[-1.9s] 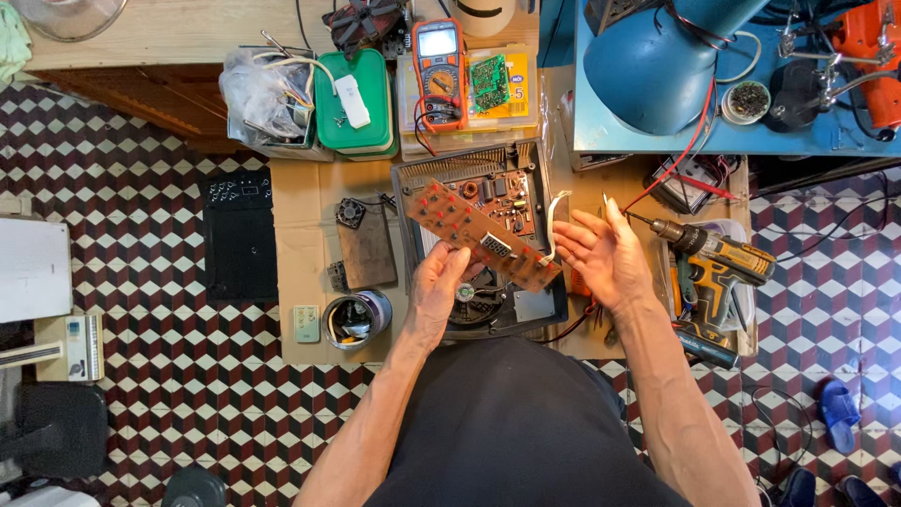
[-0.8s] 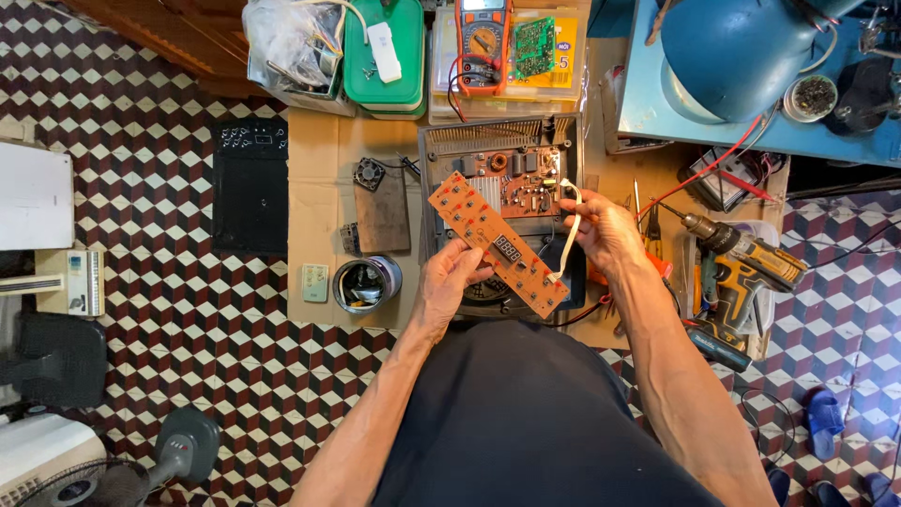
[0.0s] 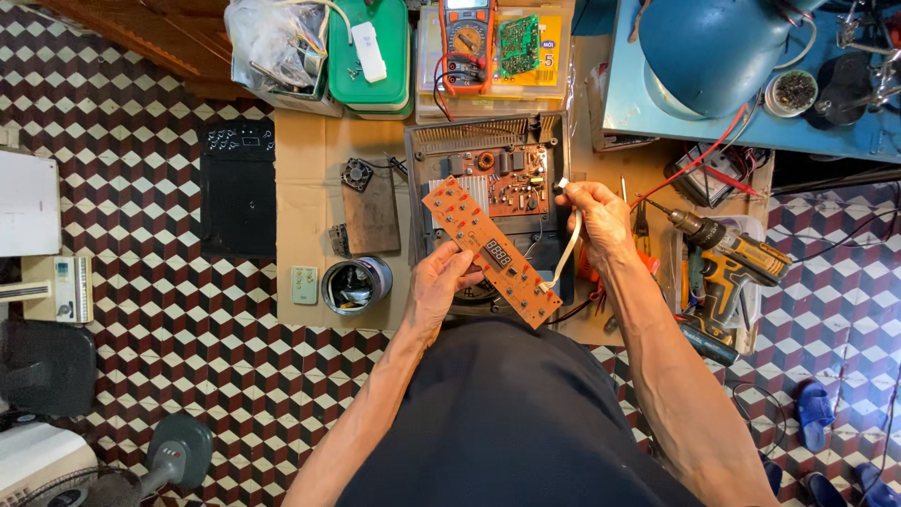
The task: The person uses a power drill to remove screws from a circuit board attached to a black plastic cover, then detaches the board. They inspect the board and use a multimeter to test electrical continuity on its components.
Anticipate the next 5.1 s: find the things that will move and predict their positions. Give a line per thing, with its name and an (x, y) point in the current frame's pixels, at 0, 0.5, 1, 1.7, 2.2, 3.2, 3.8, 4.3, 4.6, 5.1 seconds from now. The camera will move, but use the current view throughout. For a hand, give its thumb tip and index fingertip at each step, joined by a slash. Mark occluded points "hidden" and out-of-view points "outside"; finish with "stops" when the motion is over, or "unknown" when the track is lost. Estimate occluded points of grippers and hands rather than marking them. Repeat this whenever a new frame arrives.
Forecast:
long display circuit board with white cable: (491, 252) (492, 255) (484, 252) (479, 249) (479, 248) (507, 270) (536, 224) (546, 206) (551, 195) (559, 162)
left hand: (467, 253)/(482, 248) (471, 253)/(484, 252) (464, 251)/(476, 250) (460, 249)/(473, 247) (459, 248)/(472, 247) (458, 275)/(461, 283) (461, 208)/(462, 196) (467, 199)/(465, 194) (474, 183)/(471, 177) (481, 140)/(481, 119)
right hand: (571, 187)/(568, 190) (559, 197)/(557, 200) (550, 196)/(551, 195) (546, 200)/(551, 206) (546, 201)/(555, 212) (579, 297)/(573, 279) (623, 233)/(606, 235) (634, 203)/(620, 197) (638, 199)/(624, 194) (645, 205)/(639, 190)

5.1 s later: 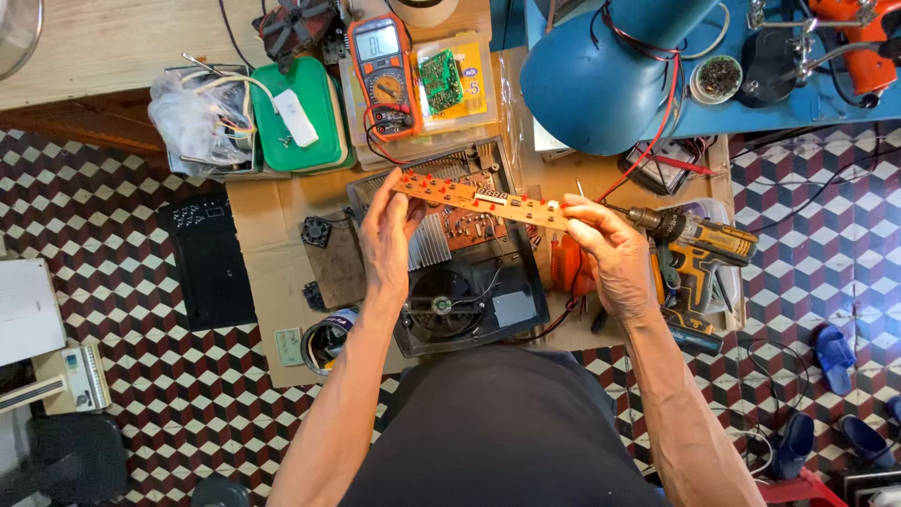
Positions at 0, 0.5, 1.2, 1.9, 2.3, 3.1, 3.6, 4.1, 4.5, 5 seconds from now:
long display circuit board with white cable: (481, 200) (482, 204) (479, 217) (478, 221) (477, 224) (474, 221) (487, 206) (508, 217) (513, 218) (522, 196)
left hand: (398, 196)/(398, 170) (417, 198)/(430, 181) (510, 244)/(494, 229) (496, 242)/(506, 244) (497, 245)/(506, 248) (500, 252)/(508, 249) (486, 248)/(507, 247) (499, 253)/(500, 237) (507, 255)/(505, 238) (522, 240)/(513, 221)
right hand: (575, 226)/(568, 211) (556, 250)/(557, 223) (544, 271)/(552, 233) (530, 282)/(542, 243) (531, 285)/(541, 248) (504, 287)/(512, 239) (521, 275)/(515, 240) (553, 261)/(524, 250) (555, 261)/(531, 248) (560, 250)/(544, 234)

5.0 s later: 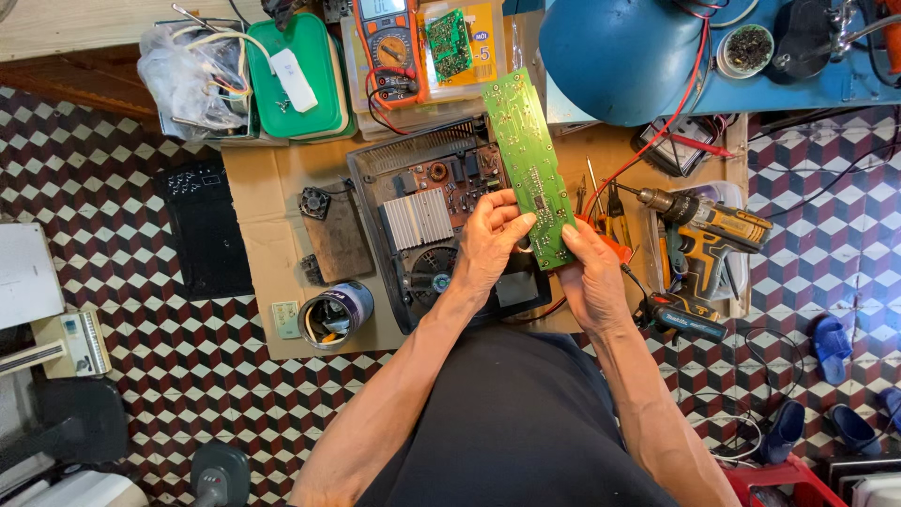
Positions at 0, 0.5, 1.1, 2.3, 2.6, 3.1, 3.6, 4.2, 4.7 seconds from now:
long display circuit board with white cable: (532, 169) (547, 162) (549, 161) (501, 163) (499, 162) (493, 166) (494, 174) (508, 170) (505, 170)
left hand: (530, 217)/(520, 196) (537, 209)/(533, 190) (534, 205)/(535, 182) (524, 210)/(528, 180) (520, 214)/(529, 179) (477, 190)/(521, 179) (481, 191)/(515, 190) (496, 198)/(522, 197) (494, 204)/(518, 195)
right hand: (569, 229)/(553, 211) (576, 218)/(569, 186) (577, 215)/(567, 184) (519, 258)/(539, 220) (511, 263)/(532, 223) (511, 261)/(529, 222) (504, 262)/(530, 216) (518, 254)/(542, 202) (513, 258)/(537, 208)

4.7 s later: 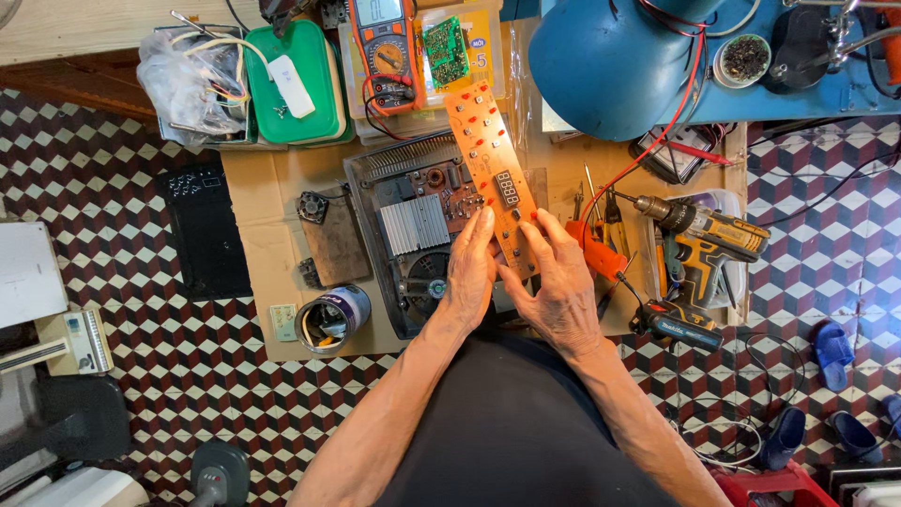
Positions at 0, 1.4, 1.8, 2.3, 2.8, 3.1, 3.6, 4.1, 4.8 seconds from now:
long display circuit board with white cable: (497, 180) (505, 184) (515, 183) (543, 189) (541, 186) (591, 218) (478, 230) (469, 241) (493, 259)
left hand: (485, 214)/(510, 204) (491, 219)/(519, 214) (504, 224)/(519, 208) (536, 238)/(535, 227) (538, 234)/(534, 225) (542, 264)/(543, 245) (517, 277)/(511, 264) (494, 272)/(503, 269) (512, 297)/(504, 248)
right hand: (505, 268)/(527, 219) (516, 266)/(536, 218) (556, 246)/(544, 223) (588, 236)/(561, 222) (566, 243)/(553, 219) (576, 261)/(594, 219) (499, 294)/(502, 267) (546, 235)/(533, 242) (553, 220)/(542, 237)

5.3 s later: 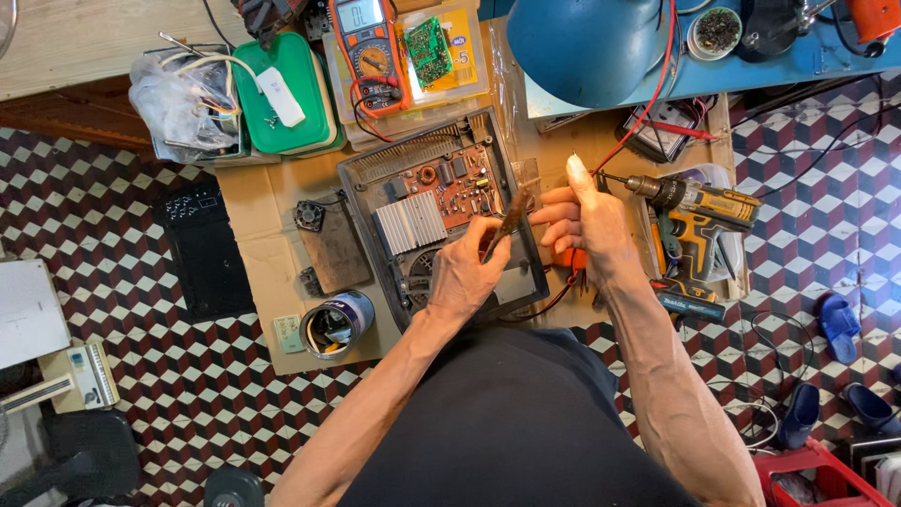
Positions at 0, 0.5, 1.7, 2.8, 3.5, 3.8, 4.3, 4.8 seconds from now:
long display circuit board with white cable: (505, 225) (491, 245) (497, 254) (509, 262) (510, 254) (518, 245) (512, 245) (512, 259)
left hand: (506, 242)/(496, 231) (490, 221)/(494, 221) (497, 231)/(503, 238) (505, 249)/(488, 238) (506, 252)/(488, 234) (521, 287)/(512, 250) (515, 290)/(511, 248) (525, 292)/(526, 262)
right hand: (580, 166)/(548, 201) (526, 234)/(504, 253) (509, 266)/(505, 265) (515, 281)/(518, 283) (561, 327)/(559, 314) (580, 338)/(579, 327) (582, 323)/(580, 311) (728, 160)/(709, 162)

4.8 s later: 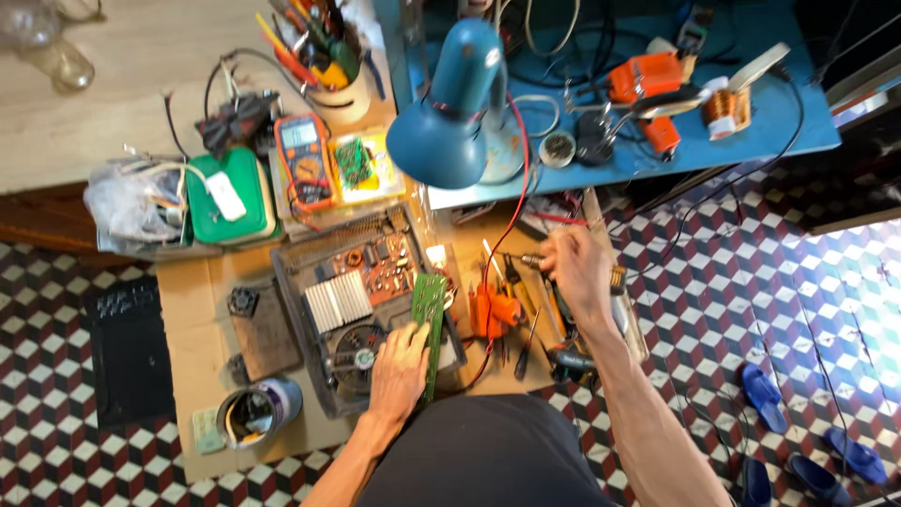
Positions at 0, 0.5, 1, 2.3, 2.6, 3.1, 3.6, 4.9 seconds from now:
long display circuit board with white cable: (425, 331) (433, 305) (421, 319) stops
test probe with red lead: hidden hidden (511, 306) (484, 347) (503, 360) (379, 265) (374, 297) (387, 301)
test probe with black lead: hidden hidden (518, 306) (489, 352) (525, 346) (631, 357) (457, 323) (459, 305)
left hand: (428, 353)/(426, 325) (450, 327)/(448, 323) (535, 304)/(527, 294) (486, 377)/(493, 355) (507, 391)/(499, 367) (390, 274)/(389, 271) (375, 290)/(385, 294) (398, 299)/(398, 295)
right hand: (560, 237)/(552, 240) (501, 232)/(501, 237) (577, 193)/(555, 193) (496, 309)/(488, 308) (511, 351)/(521, 370) (655, 350)/(635, 346) (440, 318)/(440, 312) (435, 300)/(438, 298)

